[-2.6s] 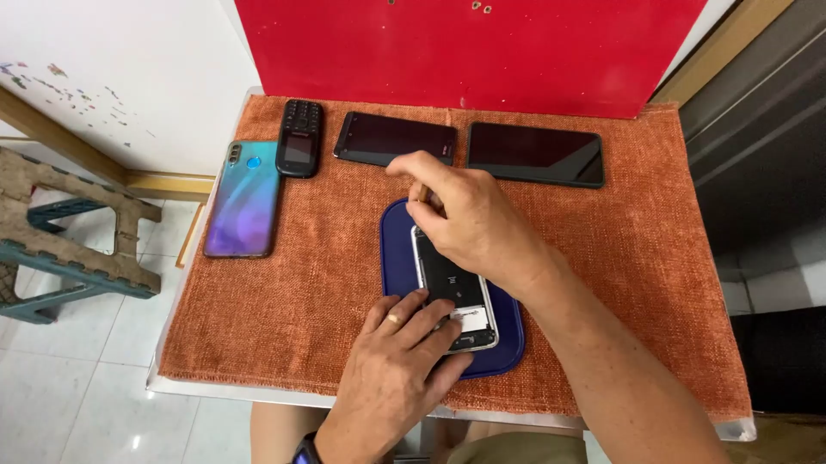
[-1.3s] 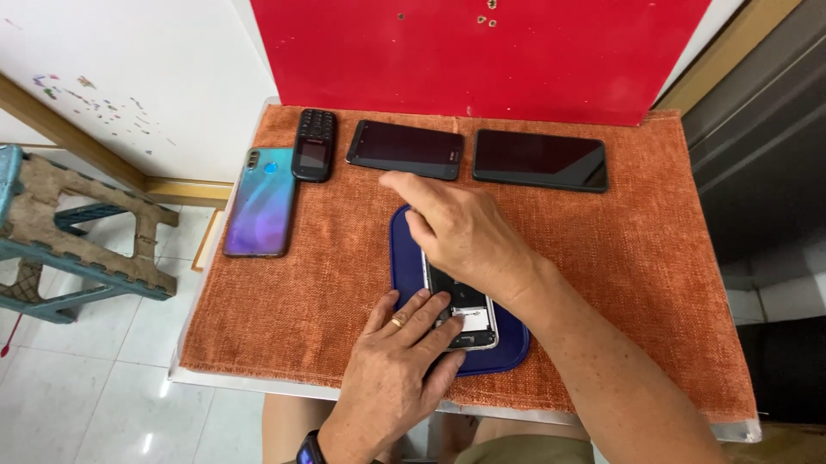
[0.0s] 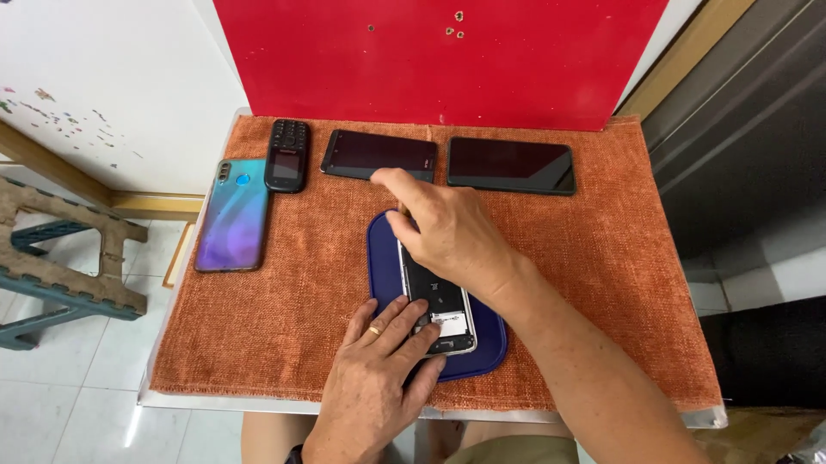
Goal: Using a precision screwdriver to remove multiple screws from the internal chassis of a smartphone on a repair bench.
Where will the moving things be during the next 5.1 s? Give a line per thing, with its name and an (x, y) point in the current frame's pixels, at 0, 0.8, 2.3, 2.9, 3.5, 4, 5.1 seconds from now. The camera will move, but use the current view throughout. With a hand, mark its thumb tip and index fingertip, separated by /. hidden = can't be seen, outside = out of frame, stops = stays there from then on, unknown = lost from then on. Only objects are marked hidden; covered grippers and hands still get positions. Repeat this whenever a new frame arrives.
gold precision screwdriver: (404, 210) (389, 214) hidden hidden hidden (421, 208) (415, 218)
left hand: (444, 355)/(439, 328) (442, 356)/(437, 329) (442, 357)/(438, 330) (468, 398)/(444, 330) (464, 375)/(444, 329) (455, 381)/(448, 345) (467, 372)/(459, 324)
right hand: (399, 208)/(378, 183) (390, 216)/(361, 188) (400, 219)/(360, 187) (387, 214)/(364, 196) (390, 206)/(381, 176) (416, 213)/(384, 179) (407, 221)/(380, 197)

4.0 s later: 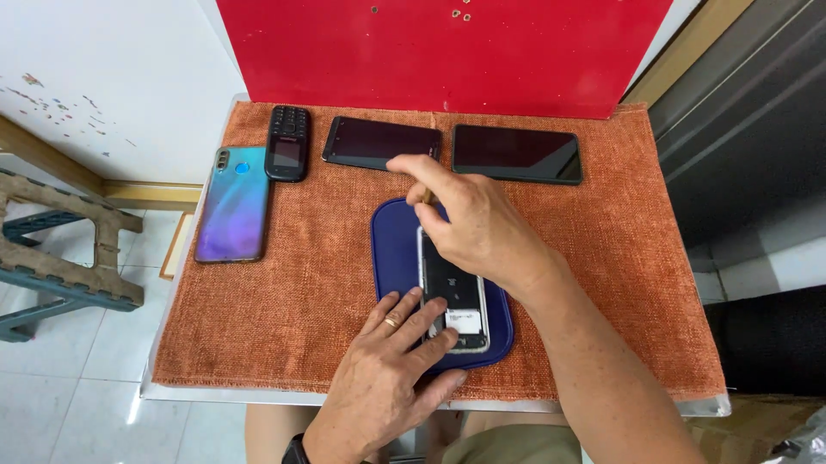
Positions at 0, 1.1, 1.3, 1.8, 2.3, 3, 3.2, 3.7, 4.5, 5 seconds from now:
gold precision screwdriver: (427, 197) (422, 207) (422, 203) (421, 205) (413, 213) (419, 212) (426, 204) (428, 202) (412, 190) (409, 194)
left hand: (461, 372)/(453, 337) (474, 363)/(465, 316) (476, 369)/(461, 316) (399, 318)/(401, 299) (487, 402)/(464, 346) (461, 355)/(452, 335) (462, 354)/(452, 336) (457, 357)/(450, 329) (467, 364)/(451, 296) (473, 390)/(459, 315)
right hand: (422, 203)/(390, 167) (413, 211)/(386, 185) (411, 206)/(388, 178) (412, 204)/(393, 172) (412, 211)/(379, 181) (413, 212)/(382, 183) (419, 204)/(398, 175) (412, 201)/(403, 174) (402, 194)/(379, 155) (394, 194)/(380, 161)

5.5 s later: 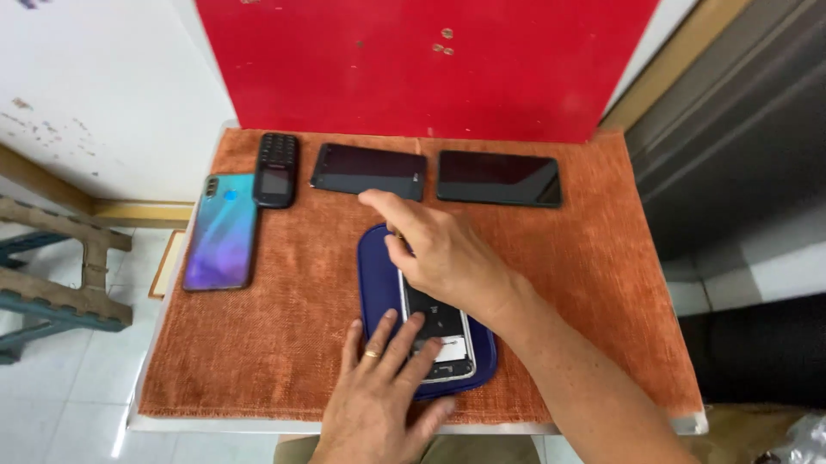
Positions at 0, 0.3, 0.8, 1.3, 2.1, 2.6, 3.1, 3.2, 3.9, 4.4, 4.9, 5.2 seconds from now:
left hand: (454, 402)/(438, 340) (453, 394)/(436, 341) (452, 393)/(435, 341) (454, 394)/(434, 342) (452, 394)/(434, 344) (453, 393)/(436, 345) (451, 395)/(434, 345) (452, 394)/(434, 344) (439, 374)/(425, 355) (405, 375)/(422, 358) (436, 382)/(437, 353) (435, 381)/(431, 356)
right hand: (395, 235)/(364, 197) (396, 231)/(386, 199) (398, 238)/(367, 205) (398, 234)/(376, 209) (397, 235)/(382, 207) (401, 242)/(369, 211) (401, 241)/(371, 209) (405, 245)/(371, 209) (392, 240)/(380, 206) (399, 240)/(372, 210) (392, 237)/(376, 214) (388, 240)/(382, 211)

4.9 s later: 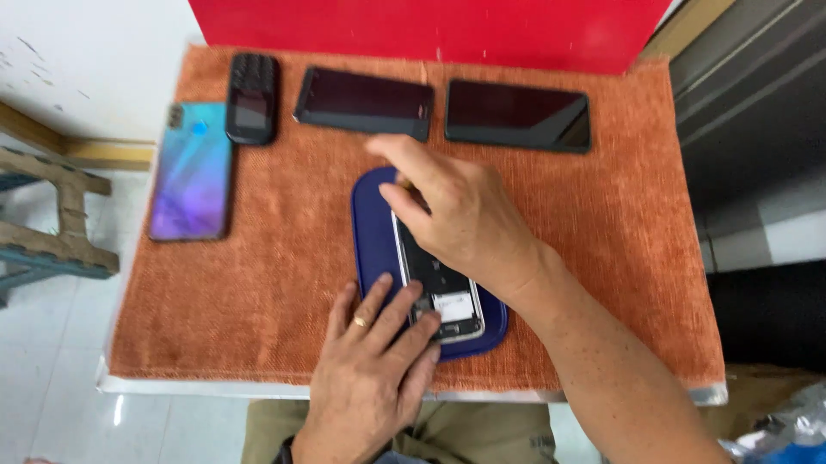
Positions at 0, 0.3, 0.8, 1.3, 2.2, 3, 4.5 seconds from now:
gold precision screwdriver: (404, 183) (412, 179) (406, 184) (398, 184) (384, 183) hidden hidden
left hand: (437, 346)/(440, 314) (437, 345)/(433, 318) (453, 361)/(441, 310) (471, 382)/(447, 307) (458, 363)/(445, 309) stops
right hand: (391, 181)/(372, 150) (386, 184)/(379, 147) (401, 188)/(366, 148) (383, 163)/(361, 140) (385, 185)/(340, 155) (380, 176)/(357, 148) (389, 170)/(355, 145)

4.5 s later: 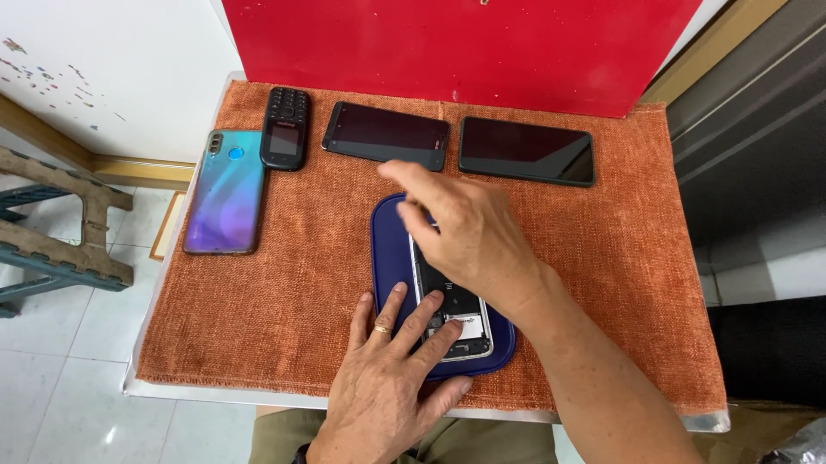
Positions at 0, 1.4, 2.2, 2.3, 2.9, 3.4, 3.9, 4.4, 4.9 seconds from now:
gold precision screwdriver: hidden hidden (433, 199) (433, 200) (425, 209) stops
right hand: (412, 196)/(384, 173) (414, 206)/(383, 170) (413, 204)/(411, 150) (410, 207)/(414, 155) (413, 214)/(382, 155) (414, 206)/(393, 150) (412, 208)/(383, 161) (411, 209)/(384, 169) (408, 216)/(383, 154)

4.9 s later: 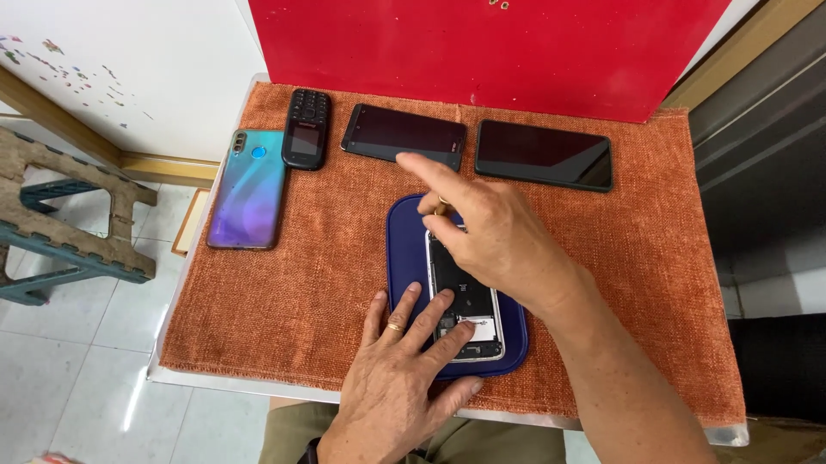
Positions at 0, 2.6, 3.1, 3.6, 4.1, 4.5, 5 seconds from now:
left hand: (479, 379)/(470, 327) outside (470, 379)/(459, 325) (486, 403)/(468, 323) (469, 378)/(462, 329) stops
right hand: (425, 217)/(402, 155) (438, 206)/(407, 153) (432, 201)/(413, 157) (437, 199)/(423, 149) (429, 215)/(402, 166) (429, 212)/(408, 167) (437, 208)/(413, 162)

